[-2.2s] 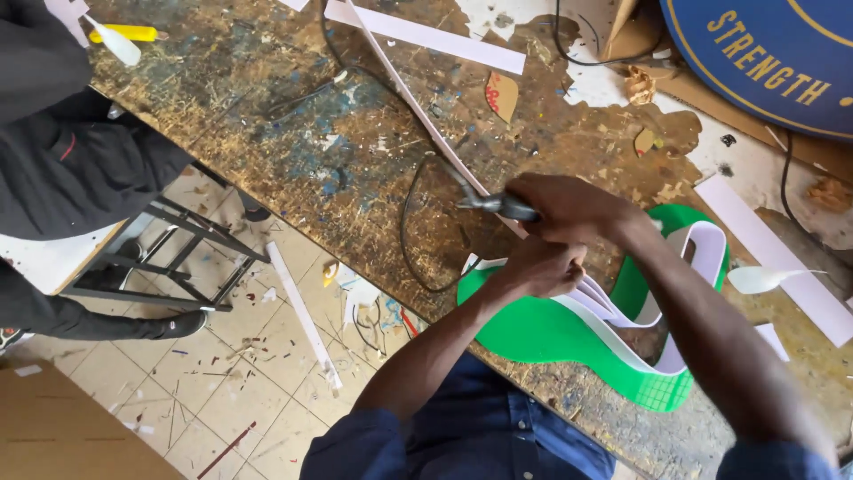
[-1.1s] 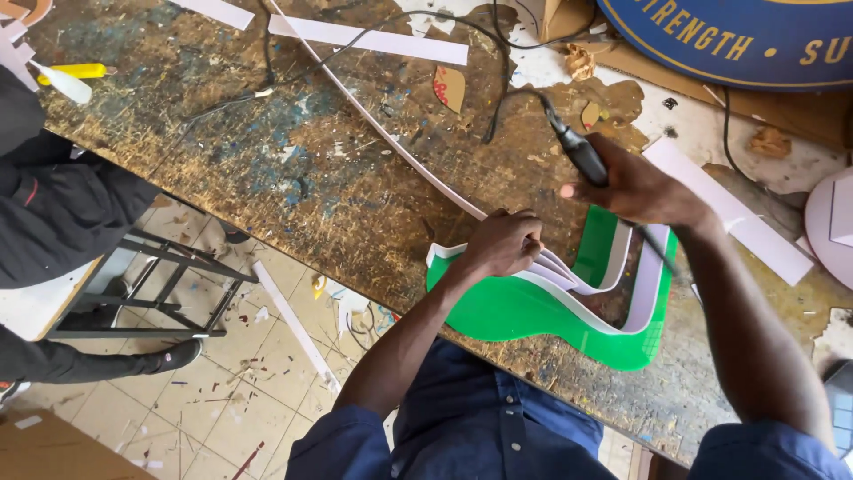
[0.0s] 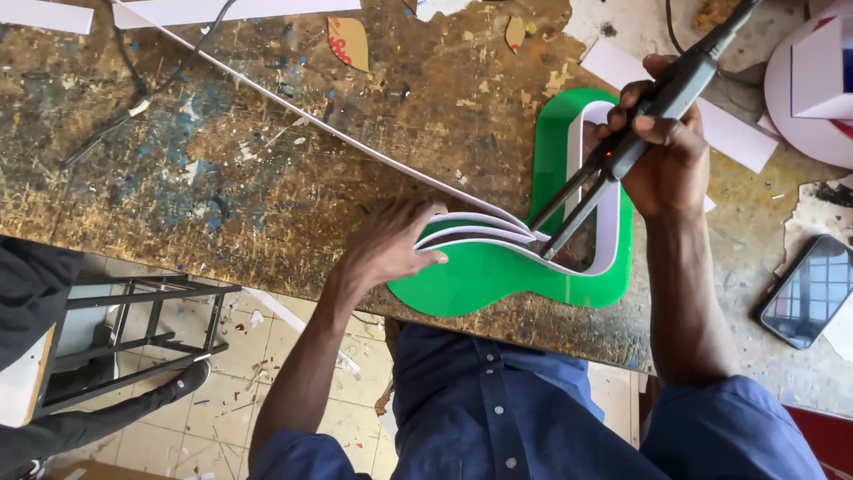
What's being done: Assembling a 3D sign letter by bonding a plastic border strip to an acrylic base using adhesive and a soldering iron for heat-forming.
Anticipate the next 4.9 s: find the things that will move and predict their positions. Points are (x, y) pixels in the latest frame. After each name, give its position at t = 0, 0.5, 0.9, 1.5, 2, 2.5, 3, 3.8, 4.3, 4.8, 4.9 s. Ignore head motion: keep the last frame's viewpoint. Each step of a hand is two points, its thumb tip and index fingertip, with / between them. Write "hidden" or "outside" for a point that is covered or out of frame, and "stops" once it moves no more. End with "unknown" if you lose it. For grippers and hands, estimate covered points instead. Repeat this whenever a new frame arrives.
black corded flat iron: (642, 133) (654, 143) (647, 140) (567, 140) (493, 108) (527, 94) (604, 184) (611, 92) (580, 111) (612, 120) (605, 125)
green acrylic sign letter with white border: (530, 260) (531, 260) (513, 238) (549, 195) (509, 190) (509, 190) (542, 190) (529, 178) (528, 165) stops
long white plastic border strip: (367, 149) (361, 146) (323, 170) (330, 199) (328, 178) (273, 193) (334, 215) (342, 260) (350, 263) (372, 297) (375, 307)
left hand: (443, 261)/(441, 209) (442, 250)/(471, 211) (441, 267)/(436, 219) (435, 231)/(442, 227) (184, 102)/(185, 101) (406, 98)/(394, 47) (475, 209)/(485, 201) (459, 228)/(463, 214) (466, 209)/(461, 208) (494, 233)/(471, 213) (495, 233)/(474, 211)
right hand: (637, 125)/(650, 67) (645, 139)/(656, 76) (632, 138)/(640, 42) (537, 146)/(548, 70) (471, 126)/(469, 52) (500, 115)/(518, 36) (581, 197)/(601, 154) (639, 97)/(626, 65) (627, 114)/(581, 107) (681, 110)/(646, 104) (674, 118)/(636, 111)

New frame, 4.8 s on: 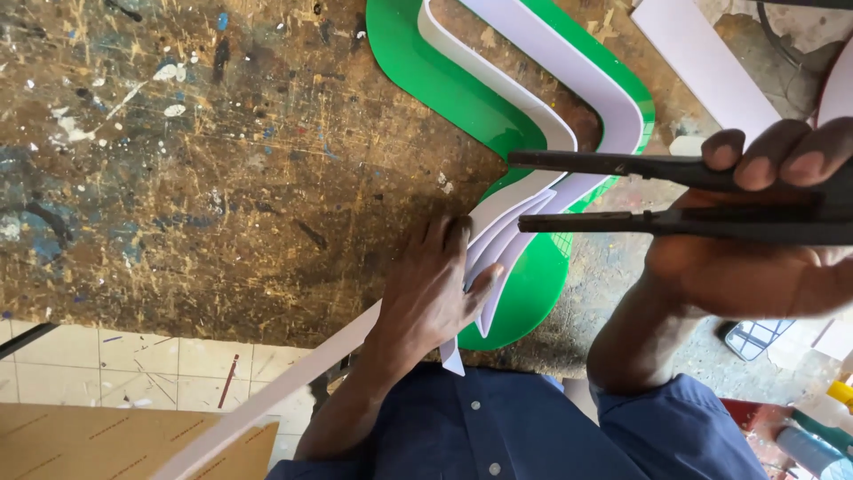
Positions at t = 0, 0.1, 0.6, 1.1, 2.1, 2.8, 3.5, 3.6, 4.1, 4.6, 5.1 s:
black corded flat iron: (733, 200) (728, 217) (711, 292) (679, 301) (586, 290) (570, 293) (568, 292) (566, 289) (564, 287) (566, 280) (573, 272)
long white plastic border strip: (333, 349) (339, 364) (327, 377) (330, 379) (337, 365) (333, 373) (342, 368) (341, 374) (338, 379) (338, 378) (334, 384)
left hand: (495, 267)/(466, 237) (496, 268)/(469, 231) (505, 272)/(470, 237) (502, 269)/(467, 241) (498, 266)/(467, 240) (488, 260)/(467, 243) (486, 255)/(471, 242) (477, 256)/(468, 249) (492, 252)/(472, 243) (478, 240)/(470, 192) (478, 234)/(485, 192)
right hand: outside/(804, 197) outside/(792, 216) outside/(707, 297) (801, 403)/(753, 239) (651, 376)/(599, 256) (624, 371)/(577, 260) (627, 371)/(578, 253) (628, 368)/(580, 250) (627, 360)/(574, 245) (623, 350)/(574, 242) (616, 333)/(580, 227)

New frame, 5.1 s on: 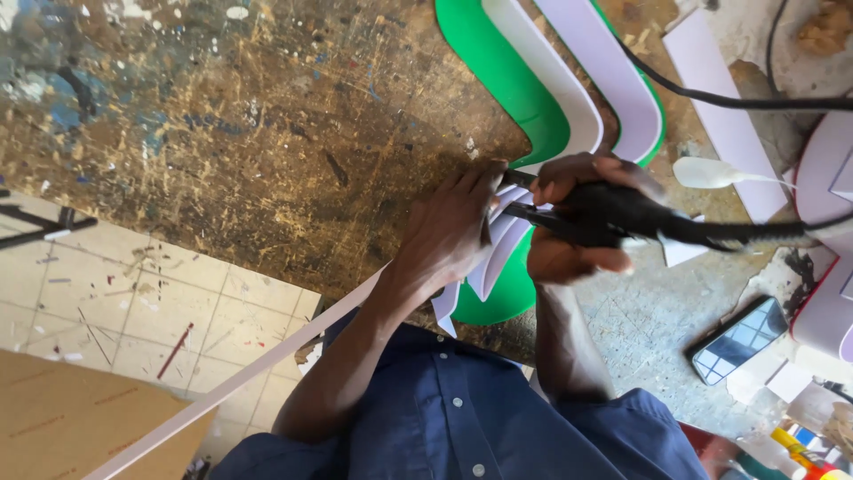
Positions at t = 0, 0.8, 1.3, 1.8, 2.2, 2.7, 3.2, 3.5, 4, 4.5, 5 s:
black corded flat iron: (593, 213) (586, 237) (569, 218) (592, 205) (584, 198) (587, 195) (609, 198) (599, 208) (594, 203) (597, 210) (601, 210)
long white plastic border strip: (327, 317) (322, 331) (325, 317) (339, 289) (346, 268) (344, 275) (350, 281) (354, 288) (358, 291) (361, 297) (358, 312)
left hand: (492, 202)/(505, 166) (485, 193)/(499, 177) (490, 189)/(495, 152) (488, 196)/(494, 148) (487, 192)/(486, 136) (489, 204)/(482, 132) (491, 194)/(491, 145) (495, 203)/(491, 154) (501, 199)/(495, 152) (487, 225)/(501, 157) (489, 215)/(503, 162)
right hand: (625, 267)/(605, 176) (601, 272)/(613, 149) (519, 239)/(589, 152) (544, 241)/(613, 150) (537, 242)/(604, 148) (539, 219)/(601, 150) (540, 221)/(613, 153) (533, 237)/(599, 165) (539, 221)/(593, 172) (539, 223)/(594, 180) (552, 228)/(593, 181)

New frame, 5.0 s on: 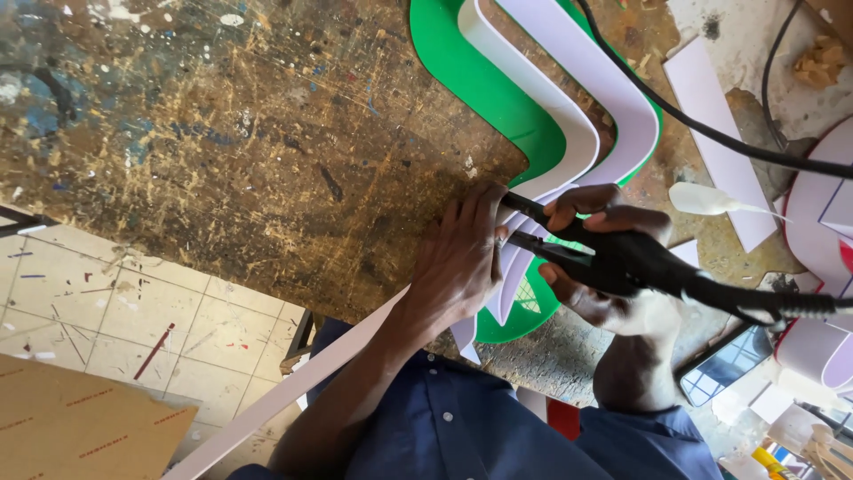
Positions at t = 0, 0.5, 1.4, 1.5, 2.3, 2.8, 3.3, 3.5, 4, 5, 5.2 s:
black corded flat iron: (602, 259) (600, 255) (582, 226) (580, 228) (625, 294) (617, 303) (618, 311) (625, 317) (613, 300) (597, 284) (612, 253)
long white plastic border strip: (349, 341) (329, 367) (297, 429) (304, 431) (303, 441) (296, 433) (300, 427) (281, 449) (387, 335) (376, 62) (379, 64)
left hand: (486, 244)/(501, 192) (492, 231)/(502, 200) (507, 230)/(505, 184) (507, 235)/(505, 182) (507, 234)/(516, 209) (500, 226)/(489, 157) (500, 227)/(490, 165) (497, 224)/(494, 170) (469, 264)/(516, 217) (444, 183)/(475, 160) (459, 178)/(480, 172)
right hand: (552, 271)/(596, 230) (542, 272)/(575, 226) (527, 266)/(572, 204) (528, 264)/(572, 203) (576, 333)/(697, 206) (604, 336)/(649, 220) (632, 346)/(625, 231) (636, 359)/(622, 239) (627, 348)/(610, 226) (611, 326)/(615, 221) (647, 292)/(679, 189)

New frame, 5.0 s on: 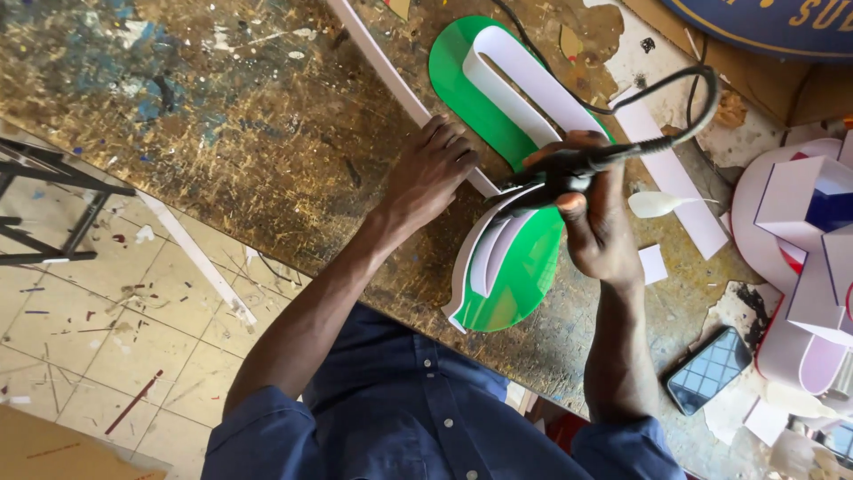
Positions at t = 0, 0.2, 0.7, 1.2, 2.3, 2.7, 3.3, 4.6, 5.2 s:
black corded flat iron: (553, 180) (545, 144) outside hidden hidden hidden hidden outside outside
green acrylic sign letter with white border: (540, 187) (540, 187) (540, 187) (540, 187) (532, 203) (529, 207) (530, 211) (535, 201) (535, 201)
long white plastic border strip: (397, 87) (400, 84) (380, 78) (365, 60) (375, 112) (381, 116) (385, 121) (290, 66) (286, 72)
left hand: (445, 186)/(470, 161) (457, 174)/(473, 163) (458, 179)/(469, 164) (465, 180)/(474, 172) (488, 207)/(491, 214) (501, 222)/(493, 218) (502, 231)/(487, 223) stops
right hand: (564, 204)/(561, 137) (587, 182)/(601, 115) outside (541, 73)/(541, 82) (540, 187)/(534, 162) (543, 190)/(529, 172) (544, 194)/(530, 175) (537, 163)/(541, 143) outside

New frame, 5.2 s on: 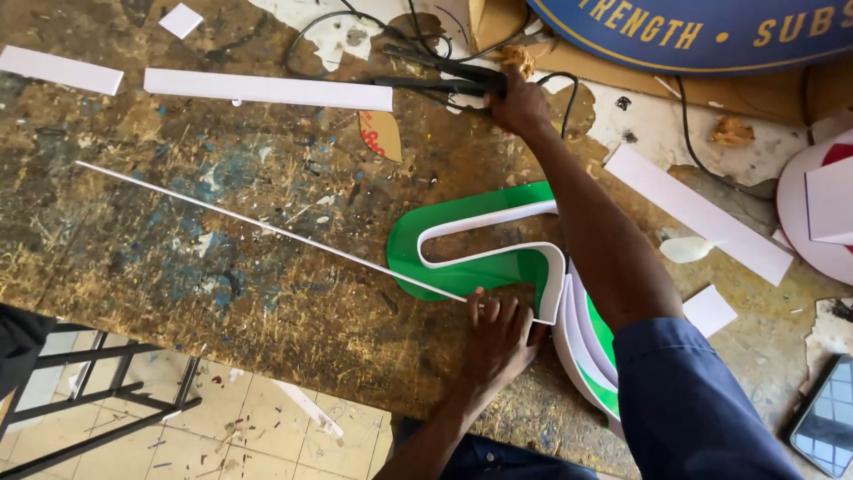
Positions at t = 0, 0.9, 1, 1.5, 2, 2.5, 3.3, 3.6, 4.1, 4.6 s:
black corded flat iron: (469, 80) (668, 126) (706, 188) (763, 351) (657, 401) (696, 395) (583, 246) (575, 255) (592, 319) (611, 352)
long white plastic border strip: (313, 244) (313, 252) (320, 253) (348, 265) (364, 272) (365, 276) (380, 287) (375, 290) (367, 282) (355, 277)
left hand: (543, 321)/(521, 316) (549, 325)/(521, 320) (549, 325)/(521, 320) (544, 328)/(517, 319) (531, 319)/(514, 325) (544, 326)/(518, 319) (520, 330)/(526, 325) (535, 331)/(528, 327) (547, 322)/(533, 313) (539, 317)/(535, 316)
right hand: (490, 96)/(504, 70) (777, 89)/(768, 106) (836, 141)/outside outside/(832, 272) (624, 395)/(659, 357) outside/(704, 388) (652, 318)/(614, 308) (654, 335)/(590, 301) (659, 389)/(588, 327) (676, 388)/(586, 324)

